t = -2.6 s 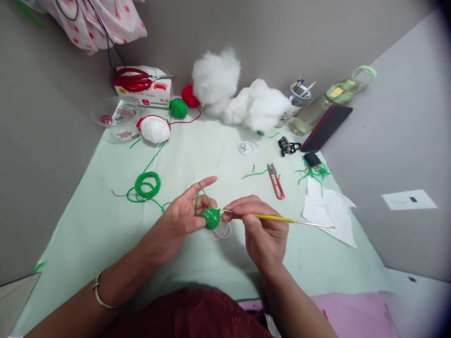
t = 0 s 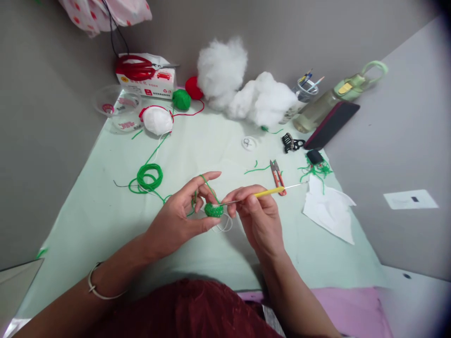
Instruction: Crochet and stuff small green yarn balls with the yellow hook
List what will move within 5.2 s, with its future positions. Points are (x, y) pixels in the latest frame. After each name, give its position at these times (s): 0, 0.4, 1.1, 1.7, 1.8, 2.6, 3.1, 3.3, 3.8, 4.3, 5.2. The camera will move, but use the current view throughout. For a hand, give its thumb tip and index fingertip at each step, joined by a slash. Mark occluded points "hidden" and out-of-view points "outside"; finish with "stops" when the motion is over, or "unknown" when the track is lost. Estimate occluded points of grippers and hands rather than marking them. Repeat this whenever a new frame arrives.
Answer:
yellow crochet hook: (266, 193) (268, 195) (241, 257) (277, 202) (274, 197) (263, 198) (269, 193) (268, 196) (260, 231) (263, 258) (273, 209)
left hand: (222, 216)/(218, 174) (222, 219)/(220, 180) (224, 205)/(218, 177) (219, 215)/(223, 178) (218, 216)/(227, 182) (224, 219)/(224, 182) (222, 216)/(220, 180) (221, 216)/(221, 181) (218, 208)/(219, 180) (220, 207)/(218, 178) (217, 216)/(227, 186)
right hand: (249, 194)/(238, 200) (249, 198)/(239, 205) (227, 218)/(211, 214) (249, 203)/(242, 202) (252, 199)/(244, 201) (244, 200)/(236, 203) (247, 196)/(238, 200) (243, 201)/(234, 204) (227, 215)/(217, 213) (230, 222)/(217, 219) (242, 208)/(234, 207)

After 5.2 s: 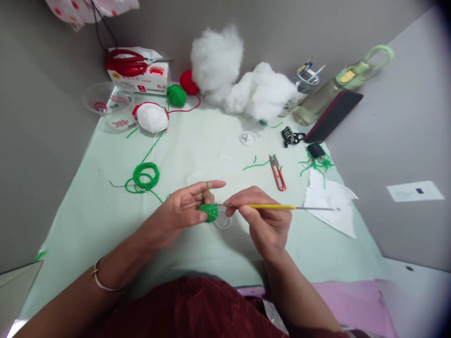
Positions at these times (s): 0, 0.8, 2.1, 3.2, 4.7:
yellow crochet hook: (271, 207) (263, 201) (265, 186) (250, 261) (257, 202)
small green crocheted ball: (209, 212) (221, 211) (217, 205) (211, 203) (217, 203)
left hand: (214, 215)/(225, 184) (219, 215)/(229, 185) (220, 210)/(225, 186) (219, 207)/(217, 178) (222, 209)/(208, 170)
right hand: (239, 206)/(231, 205) (236, 202)/(228, 200) (247, 189)/(235, 193) (222, 217)/(209, 216) (230, 197)/(223, 198)

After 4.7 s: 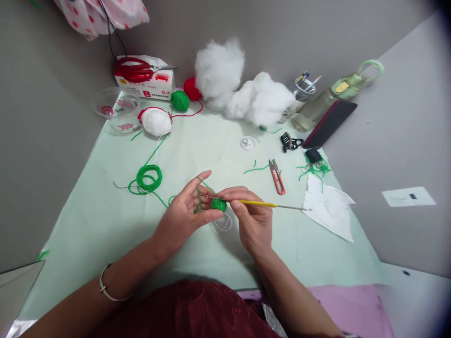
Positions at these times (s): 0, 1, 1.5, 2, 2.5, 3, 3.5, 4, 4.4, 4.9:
yellow crochet hook: (257, 204) (262, 234) (273, 206) (263, 195) (276, 197) (281, 207) (279, 205) (273, 219) (257, 223) (263, 207)
small green crocheted ball: (218, 205) (219, 207) (211, 205) (216, 206) (216, 203) (214, 202) (215, 203) (215, 202) (216, 205) (221, 217)
left hand: (223, 210)/(210, 173) (223, 211)/(217, 178) (211, 205)/(220, 179) (216, 208)/(224, 183) (214, 201)/(224, 195) (211, 198)/(223, 194) (210, 197)/(222, 194) (213, 198)/(223, 195) (220, 213)/(224, 185) (228, 225)/(228, 190)
right hand: (231, 199)/(225, 200) (231, 211)/(223, 206) (245, 202)/(236, 200) (243, 196)/(235, 198) (249, 193)/(242, 193) (252, 199)/(243, 199) (249, 199)/(240, 199) (242, 206)/(234, 202) (228, 211)/(222, 205) (233, 203)/(230, 200)

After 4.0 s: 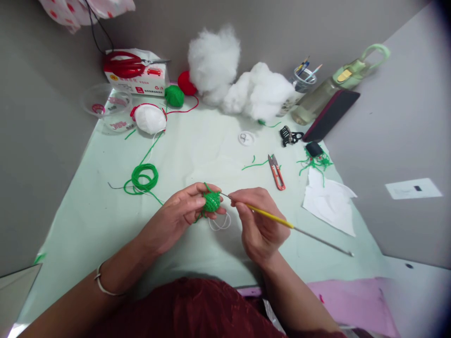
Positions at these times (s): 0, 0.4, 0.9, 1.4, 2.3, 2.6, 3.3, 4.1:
yellow crochet hook: (271, 217) (255, 222) (261, 205) (254, 211) (257, 207) (240, 242) (265, 234) (269, 191)
small green crocheted ball: (211, 201) (212, 204) (218, 215) (212, 211) (206, 211) (205, 204) (215, 216) (211, 208)
left hand: (209, 197)/(220, 193) (217, 212)/(220, 183) (225, 224)/(225, 188) (221, 221)/(208, 165) (216, 217)/(212, 174) (218, 209)/(208, 173) (225, 227)/(212, 173) (210, 200)/(217, 176)
right hand: (240, 204)/(230, 200) (224, 210)/(217, 204) (230, 201)/(226, 199) (223, 206)/(215, 206) (228, 209)/(218, 211) (219, 214)/(203, 211) (230, 220)/(221, 214) (252, 190)/(243, 194)

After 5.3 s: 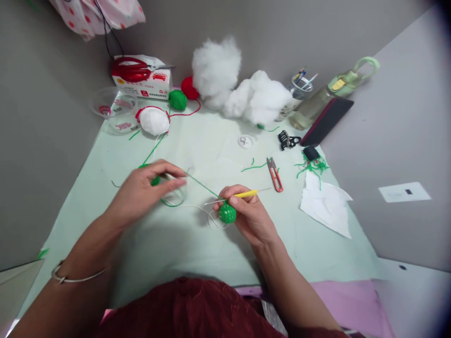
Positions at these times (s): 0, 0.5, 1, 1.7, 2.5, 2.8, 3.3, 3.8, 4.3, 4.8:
yellow crochet hook: (242, 195) (247, 205) (260, 204) (257, 202) (263, 211) (265, 200) (267, 197) (267, 199) (253, 239) (255, 253)
small green crocheted ball: (228, 213) (227, 231) (226, 211) (223, 217) (217, 216) (215, 207) (212, 208) (213, 211) (209, 200) (217, 207)
left hand: (187, 181)/(184, 178) (169, 148)/(181, 191) (215, 203)/(227, 193) (225, 222)/(229, 186) (215, 214)/(218, 172) (218, 213)/(210, 162) (220, 212)/(213, 165) (217, 215)/(217, 172) (218, 203)/(203, 164) (218, 202)/(224, 181)
right hand: (228, 198)/(227, 197) (224, 216)/(223, 214) (231, 201)/(231, 198) (225, 200)/(225, 197) (231, 207)/(227, 204) (238, 202)/(232, 199) (245, 201)/(234, 205) (244, 206)/(233, 211) (222, 212)/(208, 207) (227, 222)/(219, 215)

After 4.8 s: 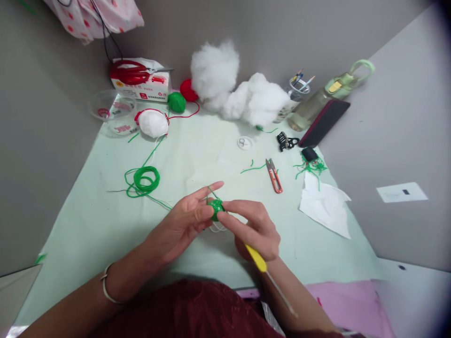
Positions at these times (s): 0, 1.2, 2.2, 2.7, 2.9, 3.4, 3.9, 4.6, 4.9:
yellow crochet hook: (255, 256) (265, 196) (255, 209) (257, 196) (260, 196) (260, 203) (258, 199) (258, 204) (257, 208)
small green crocheted ball: (216, 209) (204, 213) (217, 215) (211, 211) (211, 213) (210, 215) (208, 216) (208, 221) (209, 225)
left hand: (218, 205)/(223, 183) (210, 194)/(227, 197) (224, 220)/(218, 179) (222, 218)/(216, 177) (222, 221)/(218, 180) (222, 223)/(218, 184) (219, 224)/(218, 184) (218, 228)/(219, 187) (217, 234)/(223, 188)
right hand: (227, 224)/(219, 218) (246, 200)/(238, 202) (227, 205)/(220, 204) (238, 198)/(231, 201) (241, 202)/(231, 205) (234, 208)/(224, 215) (237, 205)/(227, 210) (233, 211)/(224, 218) (231, 216)/(220, 220)

